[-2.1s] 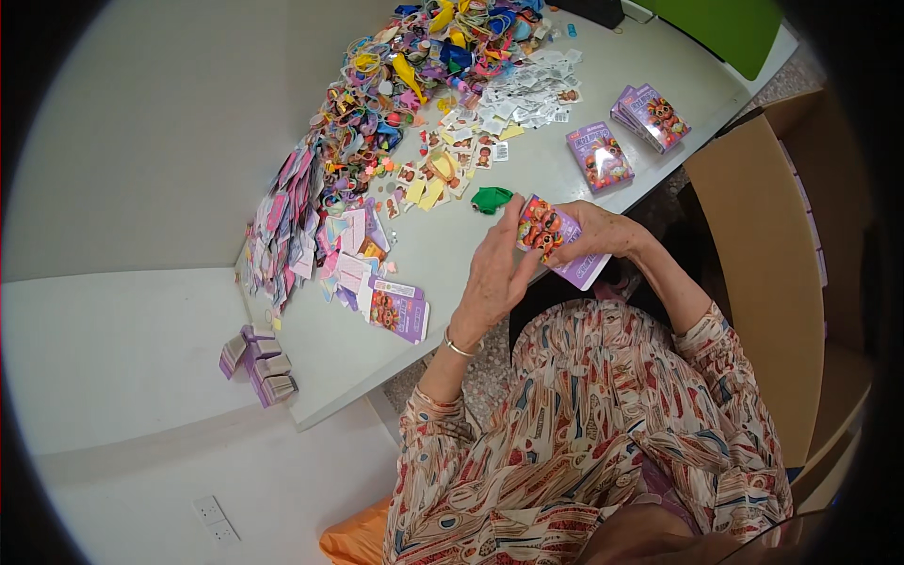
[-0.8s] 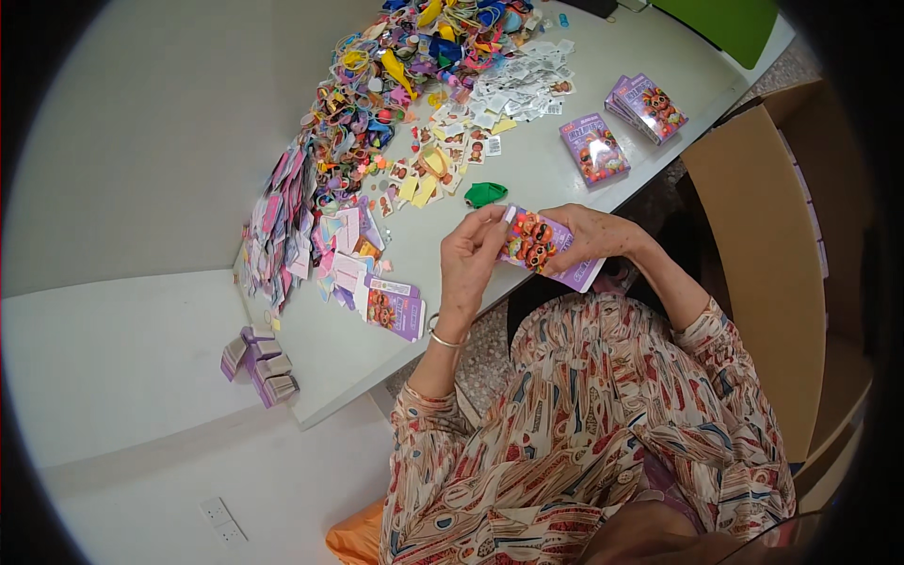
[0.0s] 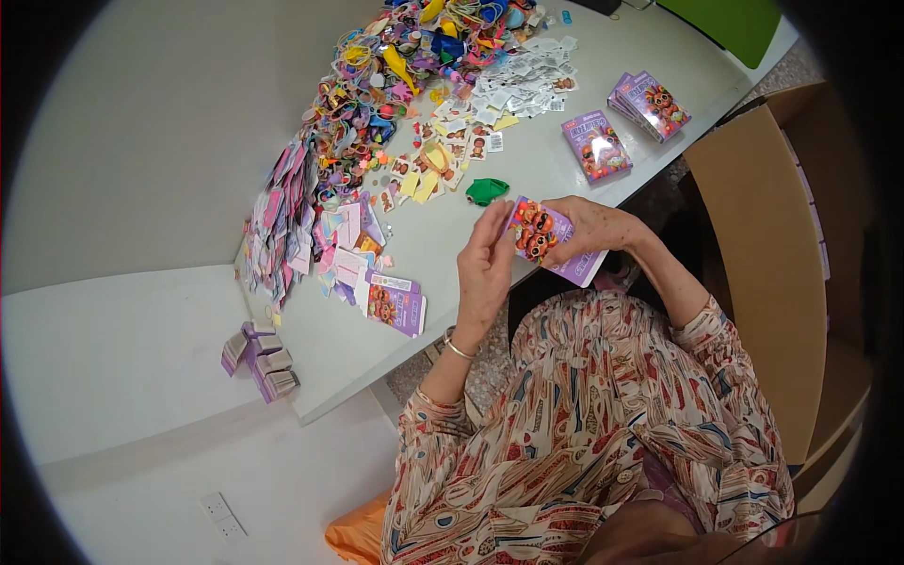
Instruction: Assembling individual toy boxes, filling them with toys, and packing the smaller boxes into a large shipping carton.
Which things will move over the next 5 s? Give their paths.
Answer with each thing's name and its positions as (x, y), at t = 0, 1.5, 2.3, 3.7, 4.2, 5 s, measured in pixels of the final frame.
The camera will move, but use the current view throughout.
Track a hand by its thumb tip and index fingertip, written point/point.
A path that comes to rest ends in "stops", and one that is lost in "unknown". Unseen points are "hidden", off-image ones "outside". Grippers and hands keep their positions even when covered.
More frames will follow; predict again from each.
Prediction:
purple toy box: (551, 239) (529, 197) (519, 203) (521, 196) (532, 204) (540, 194)
left hand: (509, 231)/(496, 200) (408, 185)/(404, 185) (338, 220)/(324, 232) (405, 201)/(408, 200) (477, 195)/(472, 190) (454, 149)/(451, 150)
right hand: (549, 265)/(541, 240) (546, 241)/(547, 167) (549, 240)/(543, 171) (551, 230)/(546, 169) (558, 241)/(554, 178) (561, 235)/(567, 174)

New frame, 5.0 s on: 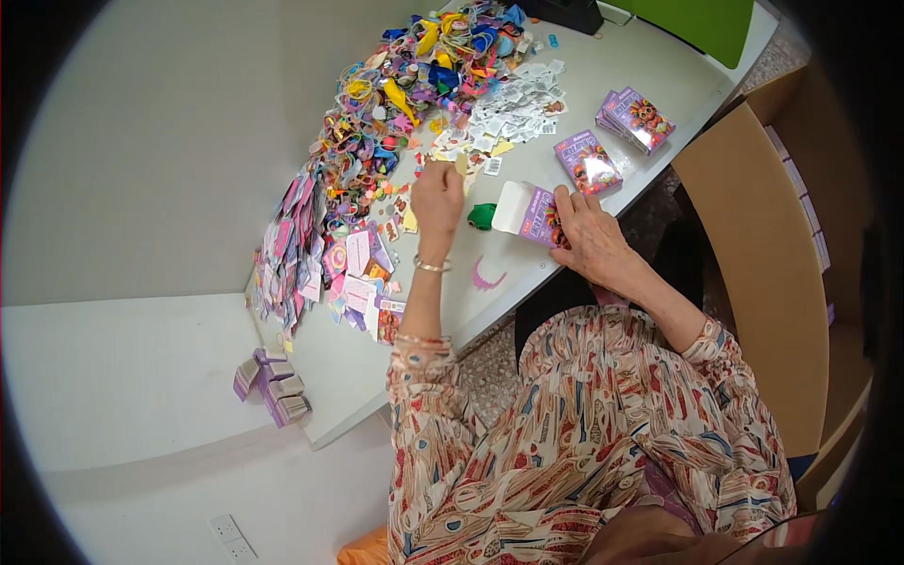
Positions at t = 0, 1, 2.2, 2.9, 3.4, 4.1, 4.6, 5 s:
purple toy box: (537, 215) (539, 213) (537, 212) (533, 214) (538, 212) (530, 232) stops
pink curved toy tiara: (483, 280) (483, 280) (483, 280) (483, 280) (491, 282) hidden hidden (469, 248)
left hand: (453, 176)/(451, 178) (492, 167)/(483, 164) (478, 145)/(470, 141) (506, 203)/(506, 193) (477, 269)/(471, 264) (481, 227)/(483, 212) (483, 228)/(485, 216) (442, 238)/(437, 219)
right hand: (559, 252)/(560, 194) (561, 251)/(567, 194) (558, 249)/(566, 193) (549, 248)/(555, 199) (558, 247)/(565, 191) (558, 265)/(554, 209) (556, 268)/(551, 209) (547, 267)/(548, 204)

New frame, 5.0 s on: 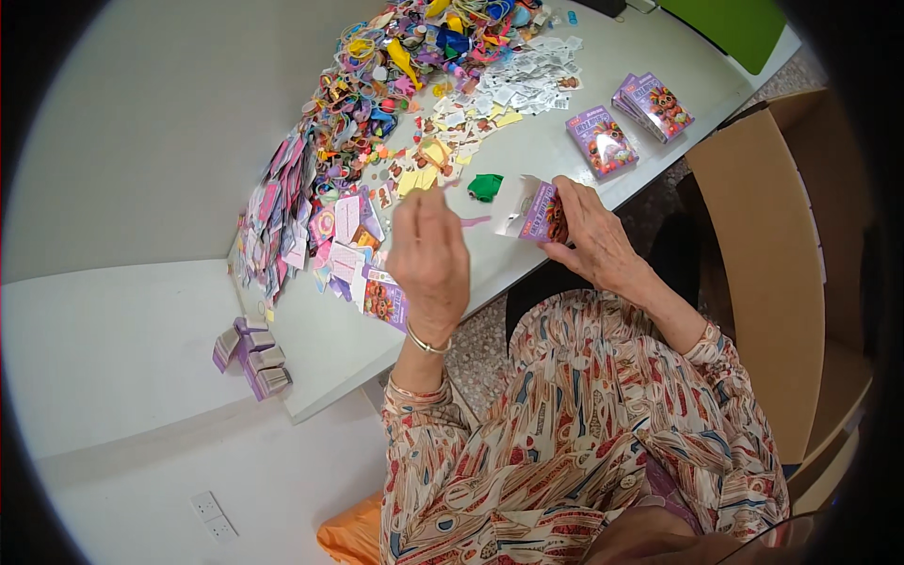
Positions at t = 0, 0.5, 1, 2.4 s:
green plastic toy: (484, 186) (484, 186) (486, 185) (535, 185)
left hand: (443, 208)/(440, 187) (504, 214)/(507, 196) (478, 191)/(466, 176) (520, 209)/(508, 179)
right hand: (550, 247)/(556, 181) (551, 255)/(556, 190) (563, 238)/(577, 173) (544, 226)/(550, 169)

